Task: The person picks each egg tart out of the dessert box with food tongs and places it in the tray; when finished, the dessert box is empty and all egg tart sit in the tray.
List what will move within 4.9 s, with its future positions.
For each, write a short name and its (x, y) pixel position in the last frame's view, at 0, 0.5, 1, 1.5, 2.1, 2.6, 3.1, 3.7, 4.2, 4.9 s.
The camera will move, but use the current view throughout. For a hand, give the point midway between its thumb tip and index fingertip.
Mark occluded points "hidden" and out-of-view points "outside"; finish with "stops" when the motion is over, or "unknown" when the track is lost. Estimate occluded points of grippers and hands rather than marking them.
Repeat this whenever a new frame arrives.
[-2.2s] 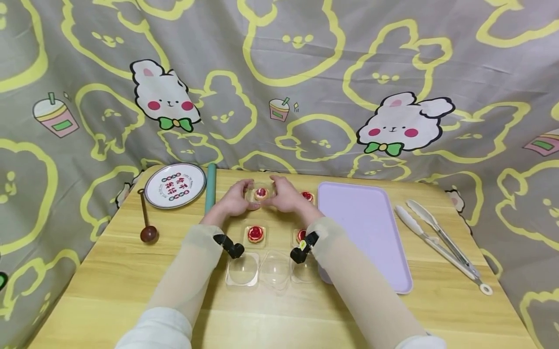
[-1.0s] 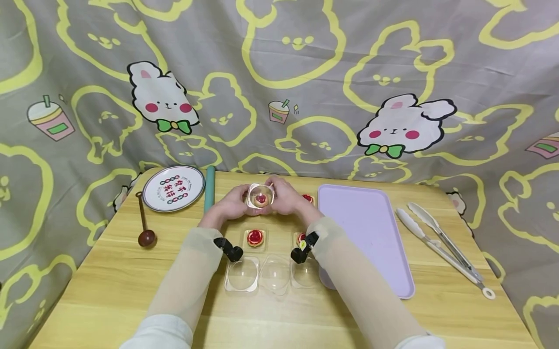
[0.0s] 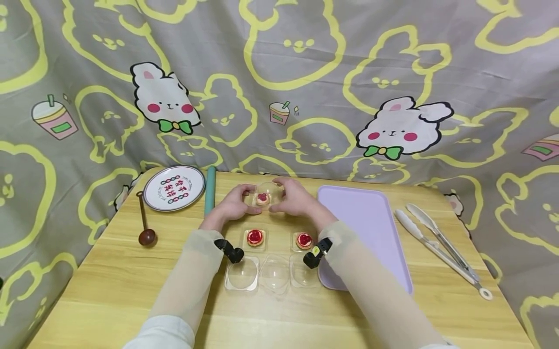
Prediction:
clear plastic dome lid: (266, 195) (285, 195) (289, 208) (296, 221) (300, 224) (301, 238) (301, 241) (289, 242) (264, 244) (223, 260)
left hand: (259, 199) (255, 194) (283, 208) (289, 221) (288, 229) (293, 237) (291, 237) (279, 239) (253, 243) (211, 257)
right hand: (271, 195) (286, 198) (294, 214) (309, 223) (315, 231) (311, 237) (309, 238) (297, 242) (272, 245) (229, 257)

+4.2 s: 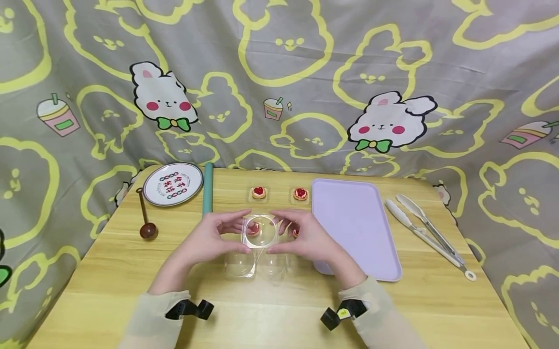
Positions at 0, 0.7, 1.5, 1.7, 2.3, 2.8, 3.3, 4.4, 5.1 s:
clear plastic dome lid: (260, 231) (222, 247) (204, 260) stops
left hand: (250, 232) (210, 246) (191, 260) (192, 261) (187, 247) (218, 235) (254, 235) (296, 224) (297, 227)
right hand: (268, 234) (227, 246) (209, 261) (210, 263) (220, 241) (261, 215) (314, 213) (416, 216) (427, 228)

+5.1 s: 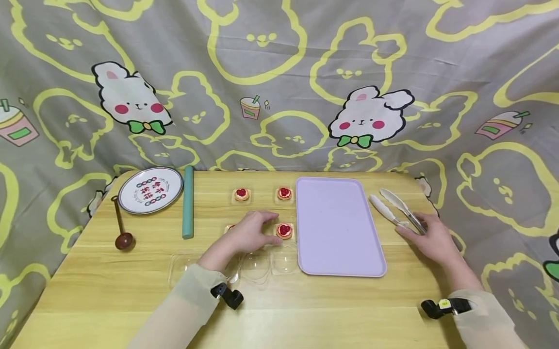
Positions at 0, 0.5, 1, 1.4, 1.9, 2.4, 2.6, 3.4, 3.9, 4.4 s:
white-tipped metal food tongs: (411, 224) (410, 216) (378, 206) (345, 214) (330, 220) (324, 221) (323, 221) (332, 216) (358, 202) (376, 197)
egg tart with red topping: (284, 231) (284, 231) (284, 231) (284, 231) (284, 231) (284, 231) (284, 230) (290, 220) (315, 201) (337, 192)
right hand: (409, 222) (408, 218) (374, 209) (341, 216) (323, 223) (317, 224) (317, 226) (325, 220) (350, 205) (372, 200)

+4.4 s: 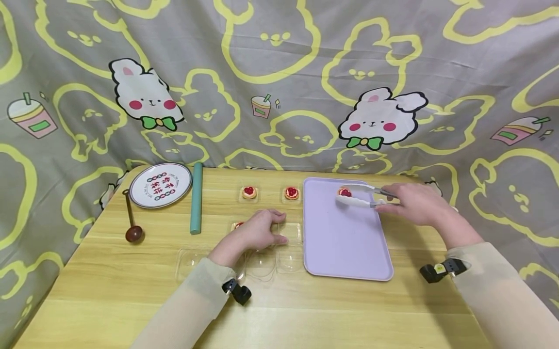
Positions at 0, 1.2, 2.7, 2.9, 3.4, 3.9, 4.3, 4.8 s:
white-tipped metal food tongs: (385, 200) (394, 200) (351, 199) (340, 198) (322, 206) (296, 215) (283, 220) (278, 220)
right hand: (381, 203) (387, 200) (342, 199) (334, 200) (314, 207) (287, 216) (277, 225) (272, 228)

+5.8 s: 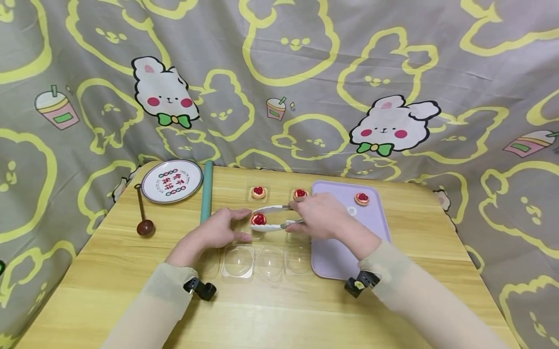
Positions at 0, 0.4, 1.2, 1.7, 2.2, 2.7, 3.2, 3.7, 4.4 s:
white-tipped metal food tongs: (297, 217) (319, 210) (362, 203) (371, 200) (371, 200) (371, 200) (371, 196) (360, 190) (347, 192)
egg tart with red topping: (259, 220) (277, 212) (318, 199) (331, 195) stops
right hand: (290, 223) (309, 215) (353, 211) (362, 203) (365, 207) (363, 201) (363, 194) (350, 189) (336, 193)

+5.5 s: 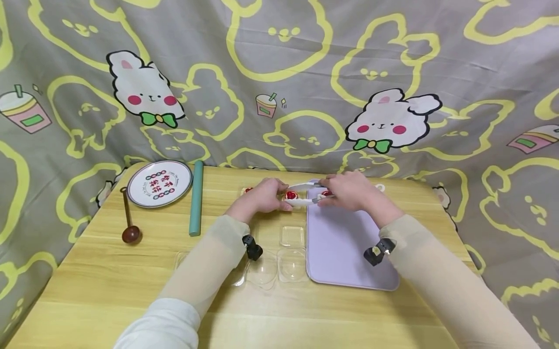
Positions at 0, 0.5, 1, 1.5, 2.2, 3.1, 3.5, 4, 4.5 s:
white-tipped metal food tongs: (328, 192) (344, 190) (375, 211) (377, 221) (385, 212) (358, 192) (332, 189) (305, 188) (289, 187)
egg tart with red topping: (291, 197) (301, 191) (329, 208) (332, 217) stops
left hand: (292, 199) (291, 198) (291, 197) (291, 197) (292, 195) (250, 191) (248, 194) stops
right hand: (322, 197) (336, 192) (367, 214) (368, 223) (378, 213) (346, 192) (322, 189) (292, 188) (279, 188)

